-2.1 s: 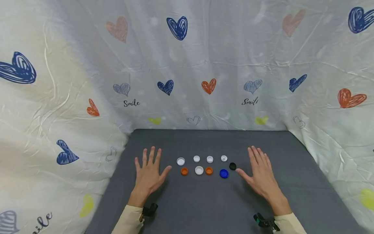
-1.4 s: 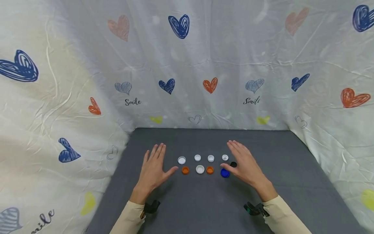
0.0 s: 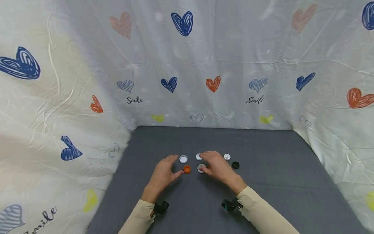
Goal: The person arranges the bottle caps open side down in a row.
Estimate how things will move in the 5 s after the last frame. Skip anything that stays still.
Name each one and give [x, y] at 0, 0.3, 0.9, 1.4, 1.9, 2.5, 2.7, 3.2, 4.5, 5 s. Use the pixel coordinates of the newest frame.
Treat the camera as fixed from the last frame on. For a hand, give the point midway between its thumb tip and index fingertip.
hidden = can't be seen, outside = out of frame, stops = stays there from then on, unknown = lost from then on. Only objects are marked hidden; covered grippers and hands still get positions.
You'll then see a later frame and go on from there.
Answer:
left hand: [179, 165] [180, 166] [182, 168] [182, 169] [184, 170] [185, 168] [185, 168] [187, 170] [187, 173] [187, 174]
right hand: [198, 162] [194, 164] [190, 167] [188, 169] [187, 170] [187, 169] [187, 168] [189, 170] [193, 172] [192, 174]

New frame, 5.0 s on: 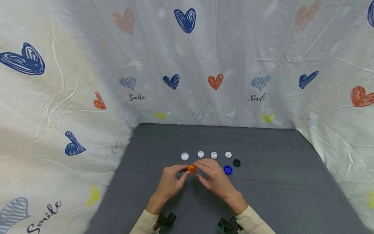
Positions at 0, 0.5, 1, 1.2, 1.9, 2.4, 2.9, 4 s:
orange bottle cap: [192, 168] [192, 172] [188, 173] [184, 175] [177, 182] stops
left hand: [189, 171] [189, 172] [186, 174] [182, 176] [175, 182] [175, 184] [174, 179] [195, 162]
right hand: [194, 171] [193, 173] [187, 174] [184, 176] [177, 183] [177, 184] [179, 182] [203, 162]

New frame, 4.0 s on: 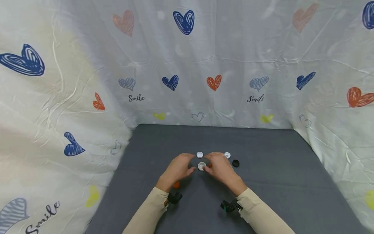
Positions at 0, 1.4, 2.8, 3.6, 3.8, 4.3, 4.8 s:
right hand: [202, 163] [206, 169] [202, 163] [205, 166] stops

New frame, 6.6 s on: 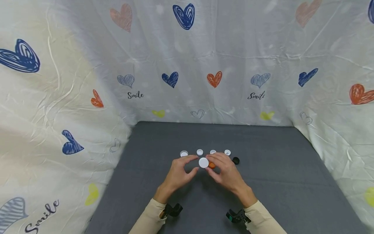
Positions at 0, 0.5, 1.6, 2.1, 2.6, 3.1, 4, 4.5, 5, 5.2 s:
white bottle cap: [203, 162] [202, 165] [192, 181] [191, 186] stops
left hand: [197, 163] [198, 166] [188, 182] [187, 188] [187, 188] [182, 170] [180, 156] stops
right hand: [205, 165] [203, 167] [192, 183] [192, 187] [192, 188] [195, 172] [189, 156] [188, 154] stops

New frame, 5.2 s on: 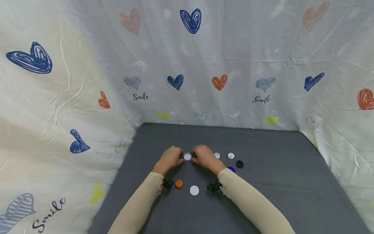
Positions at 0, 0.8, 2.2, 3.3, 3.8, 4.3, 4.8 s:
translucent white bottle cap: [188, 157] [188, 156] [202, 155] [211, 166] stops
left hand: [183, 157] [182, 159] [198, 156] [207, 167] stops
right hand: [190, 156] [188, 158] [202, 156] [212, 168] stops

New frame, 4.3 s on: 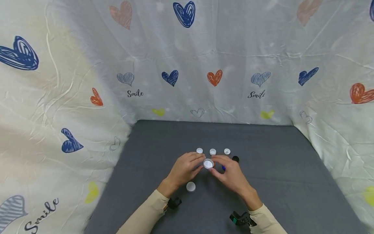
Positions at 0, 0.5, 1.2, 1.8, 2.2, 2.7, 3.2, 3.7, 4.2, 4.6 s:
translucent white bottle cap: [209, 164] [207, 164] [205, 163] [207, 166] [208, 166] [210, 175] [211, 186] [209, 191] stops
left hand: [204, 163] [203, 163] [201, 164] [202, 165] [205, 167] [207, 177] [208, 186] [206, 192] [206, 191] [206, 184]
right hand: [209, 165] [208, 165] [208, 165] [208, 167] [209, 168] [210, 178] [211, 188] [208, 193] [208, 193] [215, 186]

